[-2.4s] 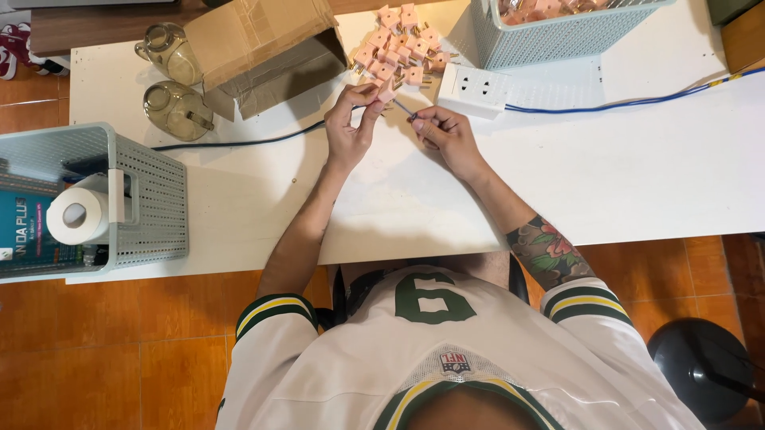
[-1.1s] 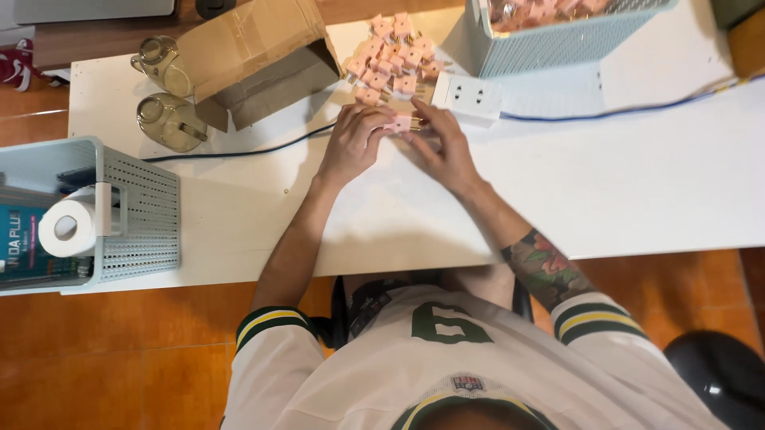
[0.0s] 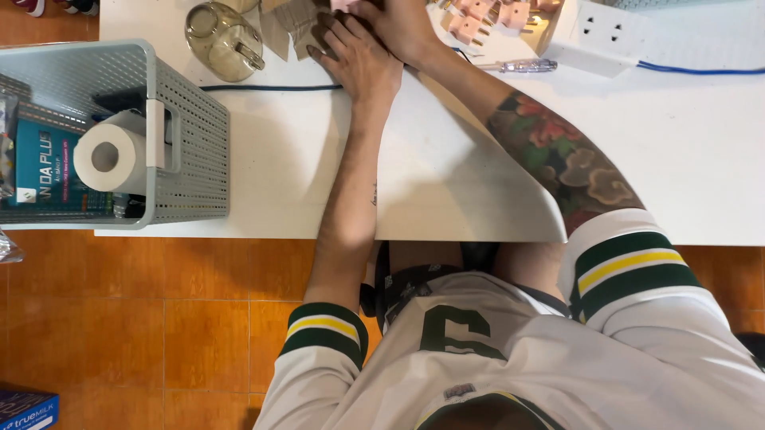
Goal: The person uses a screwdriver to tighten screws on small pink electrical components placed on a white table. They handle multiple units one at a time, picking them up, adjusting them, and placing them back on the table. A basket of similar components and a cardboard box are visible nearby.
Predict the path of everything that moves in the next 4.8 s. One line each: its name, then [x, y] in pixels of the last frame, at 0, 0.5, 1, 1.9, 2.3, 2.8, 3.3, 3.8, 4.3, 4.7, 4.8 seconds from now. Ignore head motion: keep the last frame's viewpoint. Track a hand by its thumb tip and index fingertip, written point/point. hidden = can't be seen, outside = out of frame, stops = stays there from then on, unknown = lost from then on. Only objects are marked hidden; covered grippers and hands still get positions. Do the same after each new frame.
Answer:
clear-handled tester screwdriver: [516, 66] [516, 66] [516, 66] [516, 66] [516, 66] [516, 66] [516, 66] [516, 66] [502, 64] [502, 73] [499, 73]
dark electrical cable: [293, 87] [293, 87] [293, 87] [293, 87] [293, 87] [293, 87] [293, 87] [293, 87] [337, 84] stops
left hand: [385, 40]/[346, 18] [371, 52]/[341, 28] [371, 55]/[338, 28] [373, 33]/[349, 30] [377, 37]/[355, 34] [378, 38]/[355, 31] [386, 23]/[360, 13] [467, 65]/[450, 61] [488, 63]/[477, 71] stops

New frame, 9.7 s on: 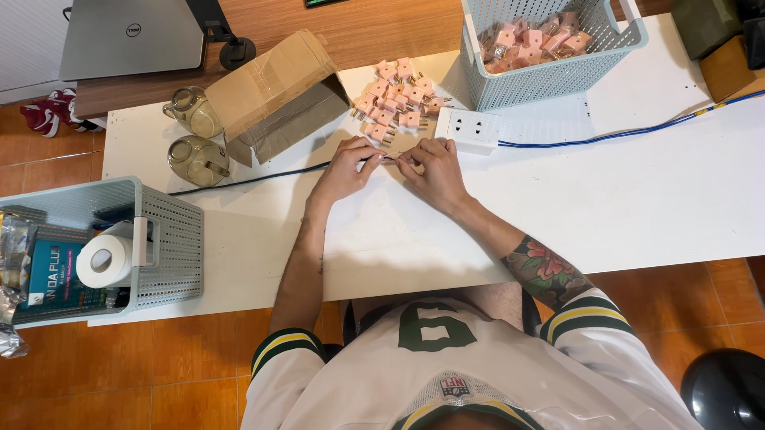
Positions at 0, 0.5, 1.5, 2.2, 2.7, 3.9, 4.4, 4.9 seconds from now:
clear-handled tester screwdriver: [399, 159] [399, 160] [397, 160] [400, 157] [404, 157] [422, 151] [434, 128] [438, 129]
left hand: [383, 156]/[384, 163] [384, 159]/[383, 163] [381, 166]/[382, 171] [365, 160]/[375, 161] [373, 161]/[372, 162] [380, 139]/[364, 130] [361, 121]/[371, 108] [388, 136]/[380, 111]
right hand: [399, 161]/[404, 164] [392, 170]/[398, 173] [398, 167]/[401, 164] [401, 164]/[403, 161] [409, 151]/[409, 150] [416, 154]/[422, 149] [430, 133]/[433, 123] [434, 135]/[435, 122]

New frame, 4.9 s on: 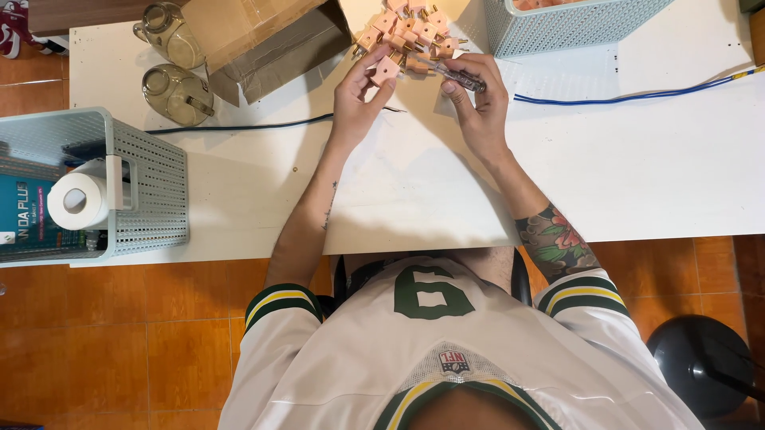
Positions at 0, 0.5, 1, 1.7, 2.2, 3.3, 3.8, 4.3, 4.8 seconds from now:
clear-handled tester screwdriver: [452, 74] [429, 91] [421, 103] [431, 100] [441, 94] [434, 98] [432, 95] [431, 165] [459, 304]
pink two-pin plug: [385, 72] [385, 75] [389, 75] [404, 93] [413, 101] [414, 106] [414, 106] [409, 103] [406, 101]
left hand: [392, 79]/[385, 48] [392, 83]/[392, 52] [398, 87]/[393, 55] [408, 101]/[412, 71] [416, 110]/[423, 87] [417, 116]/[424, 88] [416, 117]/[427, 89] [419, 114]/[423, 83] [414, 113]/[416, 81]
right hand: [447, 80]/[448, 64] [427, 99]/[430, 84] [425, 105]/[415, 96] [431, 102]/[432, 94] [437, 100]/[431, 74] [445, 102]/[436, 76] [430, 91]/[430, 77] [331, 308]/[318, 308] [394, 425]/[400, 418]

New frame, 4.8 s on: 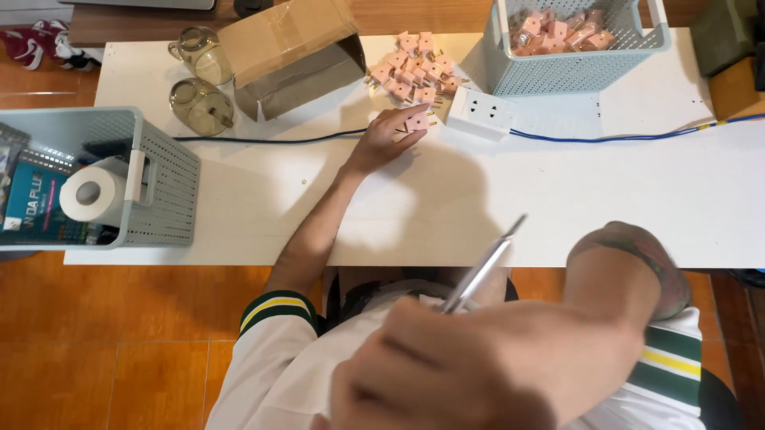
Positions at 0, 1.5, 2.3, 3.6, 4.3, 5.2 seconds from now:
clear-handled tester screwdriver: [480, 270] [444, 114] [440, 115] [438, 115] [438, 122] [472, 104]
pink two-pin plug: [416, 123] [401, 105] [402, 105] [410, 116] stops
left hand: [423, 134]/[426, 106] [408, 112]/[408, 92] [410, 113]/[410, 92] [418, 123]/[418, 101] [419, 126]/[420, 104] [412, 117]/[409, 119]
right hand: [420, 380]/[424, 378] [454, 121]/[457, 113] [448, 121]/[453, 114] [444, 124]/[446, 110] [436, 135]/[446, 112] [492, 100]/[504, 79]

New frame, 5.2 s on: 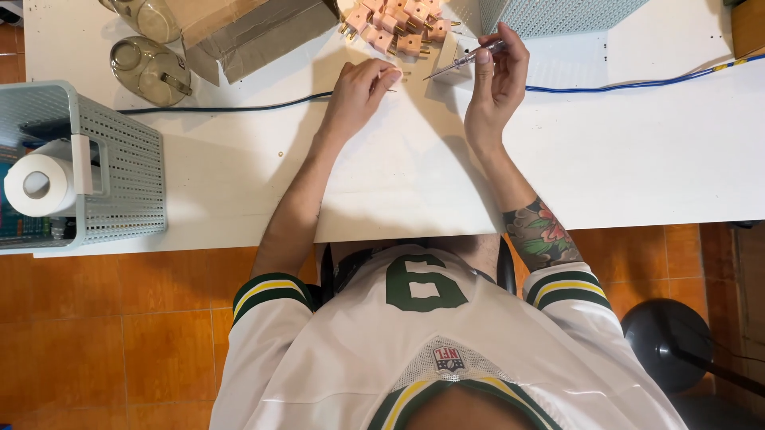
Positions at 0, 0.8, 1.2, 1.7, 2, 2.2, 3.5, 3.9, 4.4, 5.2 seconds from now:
clear-handled tester screwdriver: [464, 60] [459, 59] [426, 81] [417, 81] [419, 81] [417, 82] [396, 80] [433, 63] [433, 86] [431, 86]
pink two-pin plug: [390, 76] [380, 62] [353, 46] [354, 47] [354, 47] [354, 47] [354, 48] [369, 56] [401, 79] [403, 79]
left hand: [395, 75]/[392, 76] [375, 50]/[390, 42] [338, 36]/[357, 30] [337, 35]/[358, 33] [338, 34]/[359, 32] [338, 35]/[360, 34] [338, 35]/[358, 30] [356, 44]/[376, 40] [409, 91]/[408, 60] [404, 87]/[409, 54]
right hand: [487, 53]/[502, 27] [467, 54]/[482, 33] [424, 78]/[431, 65] [416, 80]/[424, 68] [420, 77]/[428, 67] [417, 80]/[426, 69] [400, 84]/[403, 78] [441, 60]/[454, 45] [407, 91]/[413, 64] [406, 98]/[414, 72]

